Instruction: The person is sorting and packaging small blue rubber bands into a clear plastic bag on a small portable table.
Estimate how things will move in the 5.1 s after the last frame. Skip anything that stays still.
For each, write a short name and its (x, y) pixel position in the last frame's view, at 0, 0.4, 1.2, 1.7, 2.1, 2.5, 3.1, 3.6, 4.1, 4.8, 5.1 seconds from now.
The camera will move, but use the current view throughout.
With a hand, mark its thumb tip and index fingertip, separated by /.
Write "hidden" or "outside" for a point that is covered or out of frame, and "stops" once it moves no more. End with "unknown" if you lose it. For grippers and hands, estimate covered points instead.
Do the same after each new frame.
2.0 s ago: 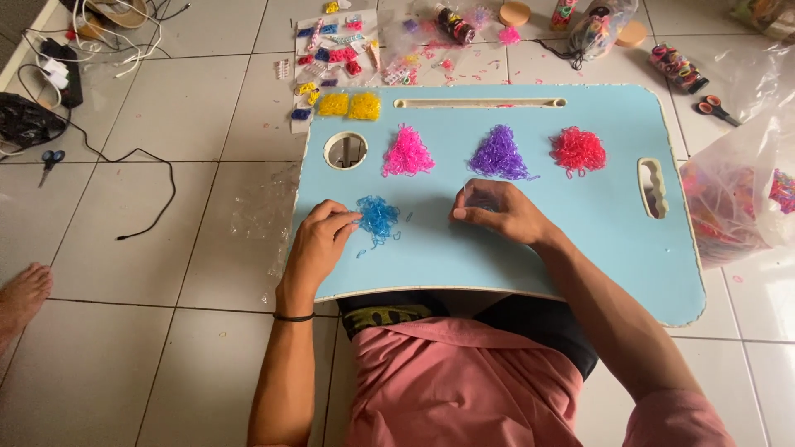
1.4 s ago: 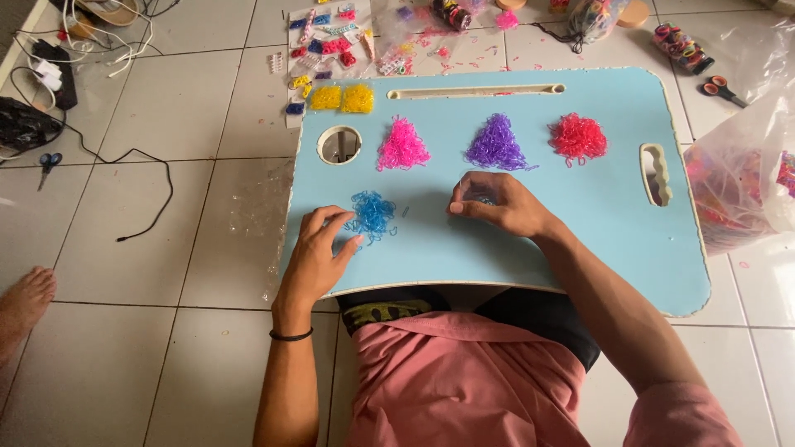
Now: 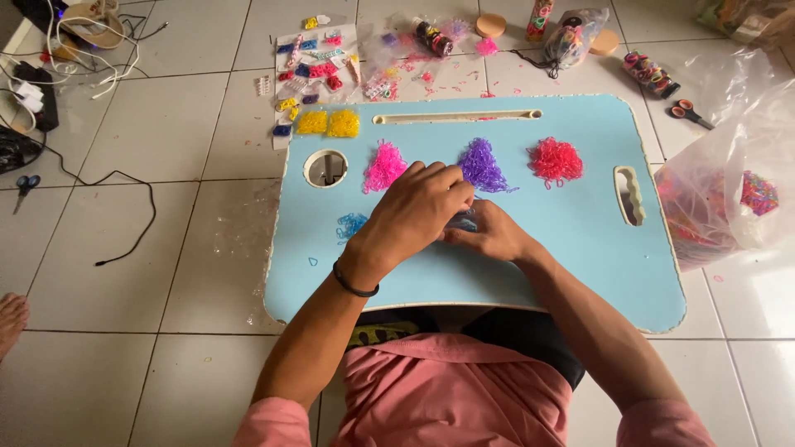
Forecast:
small clear plastic bag: (463, 221) (465, 216) (433, 203) (431, 208) (430, 205) (432, 206) (434, 213) (434, 227) (433, 230) (427, 232) (425, 233)
bunch of blue rubber bands: (462, 220) (452, 216) (433, 210) (431, 211) (430, 211) (432, 215) (434, 221) (433, 231) (432, 233) (425, 237) (424, 236)
left hand: (460, 210)/(461, 200) (469, 197)/(471, 185) (430, 219)/(431, 211) (429, 218)/(423, 212) (429, 218)/(423, 216) (425, 218)/(425, 218) (433, 221)/(428, 215) (423, 215)/(424, 216) (414, 211)/(419, 203) (402, 216)/(421, 222) (412, 218)/(415, 217)
right hand: (437, 237)/(446, 237) (441, 233)/(437, 228) (441, 220)/(445, 213) (442, 223)/(441, 212) (442, 221)/(441, 214) (442, 220)/(441, 216) (443, 225)/(443, 219) (446, 214)/(443, 208) (452, 210)/(449, 204) (451, 218)/(447, 217) (448, 225)/(443, 225)

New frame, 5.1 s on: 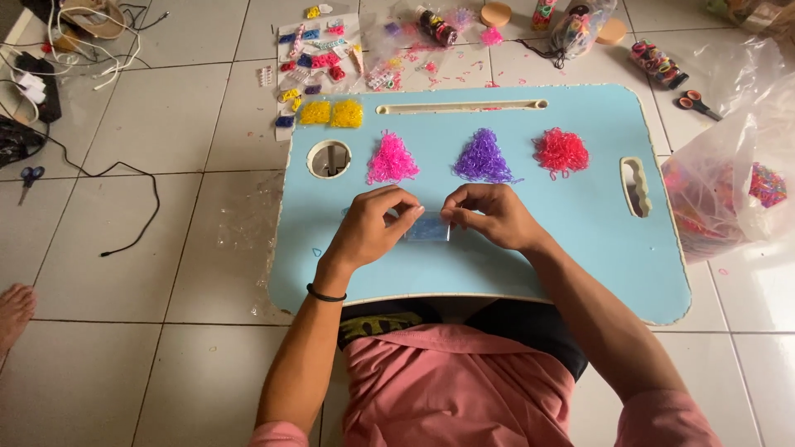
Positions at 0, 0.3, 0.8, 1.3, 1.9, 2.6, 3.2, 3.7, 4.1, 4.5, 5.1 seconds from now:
small clear plastic bag: (429, 226) (426, 240) (426, 227) (417, 208) (395, 114) (382, 119) stops
bunch of blue rubber bands: (427, 228) (426, 244) (424, 231) (417, 213) (395, 117) (382, 120) stops
left hand: (416, 209)/(419, 209) (413, 212)/(416, 219) (386, 211)/(407, 209) (386, 188)/(386, 188) (300, 123)/(297, 125) (295, 131)/(293, 130) (303, 140)/(305, 136) (309, 145)/(309, 141) stops
right hand: (452, 217)/(447, 217) (457, 217)/(452, 227) (438, 220)/(429, 212) (424, 196)/(421, 184) (390, 94)/(389, 88) (388, 113)/(381, 87) (531, 132)/(575, 98) (524, 132)/(570, 93) stops

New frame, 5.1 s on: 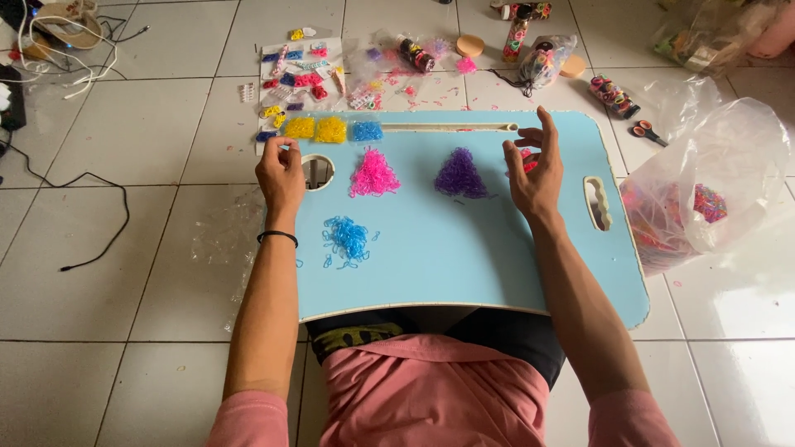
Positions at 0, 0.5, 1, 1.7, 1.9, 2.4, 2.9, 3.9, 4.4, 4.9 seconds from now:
left hand: (293, 150)/(295, 146) (293, 150)/(295, 146) (293, 151)/(294, 146) (291, 150)/(293, 147) (292, 151)/(293, 147) (291, 152)/(292, 146) (292, 153)/(293, 147) (290, 148)/(292, 145) (322, 265)/(296, 234) (312, 258)/(280, 209)
right hand: (505, 140)/(539, 107) (505, 140)/(539, 108) (505, 141)/(539, 110) (504, 140)/(539, 110) (504, 140)/(537, 110) (502, 139)/(538, 107) (482, 155)/(512, 114) (458, 177)/(483, 121) (398, 269)/(389, 222) (323, 257)/(322, 201)

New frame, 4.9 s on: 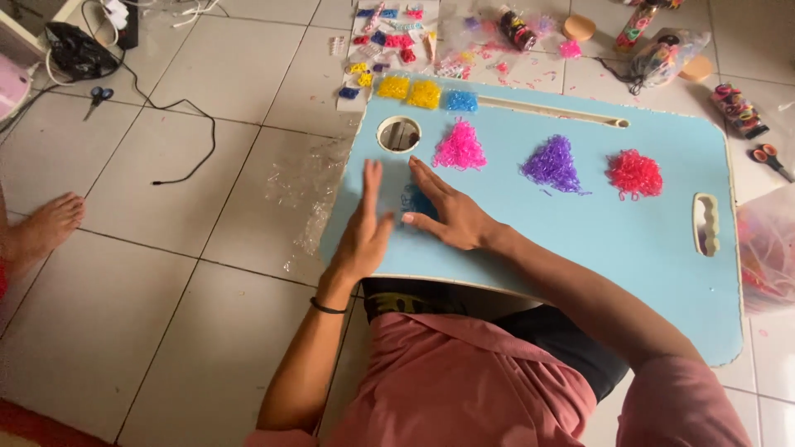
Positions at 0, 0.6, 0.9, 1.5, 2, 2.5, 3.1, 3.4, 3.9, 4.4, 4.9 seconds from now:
small clear plastic bag: hidden (290, 259) (290, 259) (289, 249) (290, 240) (364, 159) (463, 141) (458, 140) (465, 139) (461, 152) (455, 156)
left hand: (389, 215)/(369, 159) (302, 259)/(275, 248) (299, 261)/(290, 257) (304, 247)/(282, 227) (290, 233)/(283, 227) (354, 146)/(353, 129) (457, 131)/(459, 111) (449, 137)/(449, 124) (458, 143)/(449, 120) (467, 157)/(465, 120) (459, 162)/(464, 135)
right hand: (402, 216)/(408, 159) (402, 216)/(396, 170) (408, 208)/(402, 167) (417, 197)/(416, 156) (419, 195)/(419, 157) (437, 181)/(438, 134) (478, 131)/(481, 131) (469, 136)/(480, 124) (474, 133)/(480, 134) (454, 156)/(462, 139) (458, 157)/(460, 159)

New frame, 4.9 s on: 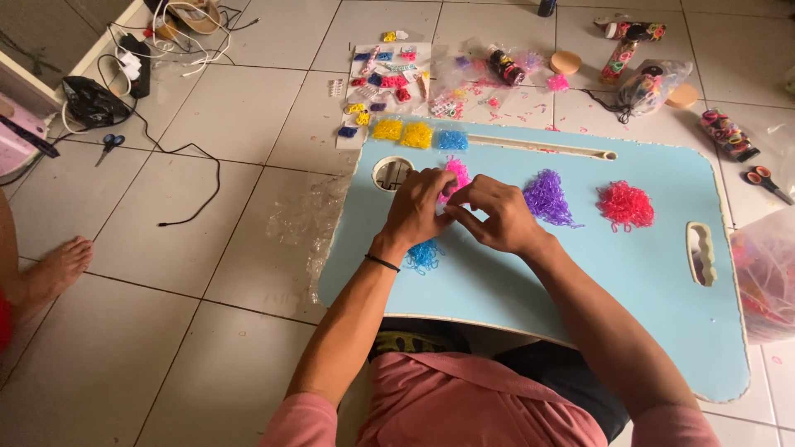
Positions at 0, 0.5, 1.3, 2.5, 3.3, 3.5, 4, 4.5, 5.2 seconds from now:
small clear plastic bag: (448, 202) (458, 207) (407, 242) (377, 245) (374, 249) (376, 248) (382, 255) (366, 248) (380, 252)
left hand: (453, 206)/(457, 182) (460, 201)/(466, 178) (397, 257)/(394, 235) (400, 250)/(384, 228) (401, 254)/(386, 229) (404, 256)/(387, 230) (406, 261)/(388, 229) (393, 248)/(372, 220) (403, 257)/(386, 224)
right hand: (451, 205)/(453, 207) (451, 218)/(452, 210) (450, 246)/(431, 240) (428, 228)/(424, 223) (423, 229)/(420, 226) (416, 225)/(411, 221) (384, 247)/(379, 245) (420, 237)/(418, 235) (397, 242)/(397, 235)

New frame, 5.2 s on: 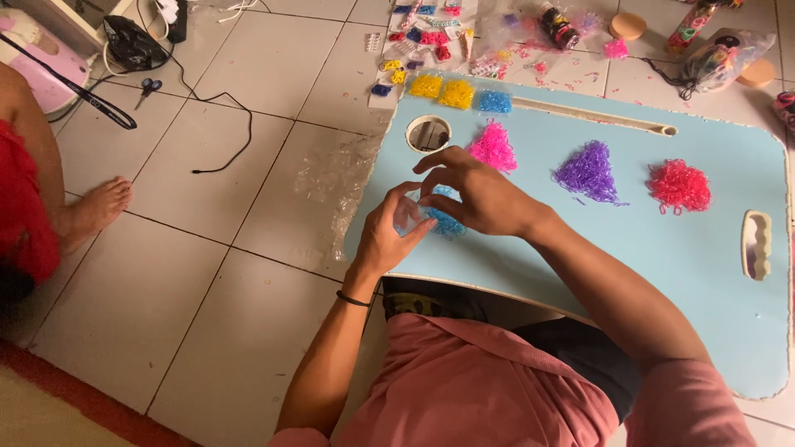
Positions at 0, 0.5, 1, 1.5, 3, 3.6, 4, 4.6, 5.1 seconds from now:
small clear plastic bag: (409, 215) (413, 220) (412, 208) (384, 195) (411, 193) (410, 197) (409, 197) (412, 191) (408, 197)
left hand: (432, 222)/(417, 186) (432, 229)/(422, 192) (423, 211)/(422, 196) (402, 201)/(396, 192) (418, 213)/(413, 205) (424, 217)/(423, 208) (424, 217)/(421, 209) (416, 210)/(416, 194) (420, 211)/(397, 181)
right hand: (427, 204)/(429, 197) (412, 236)/(413, 221) (429, 182)/(434, 184) (453, 153)/(459, 94) (449, 168)/(441, 156) (431, 170)/(426, 160) (436, 172)/(429, 160) (463, 192)/(453, 187) (430, 188)/(431, 179)

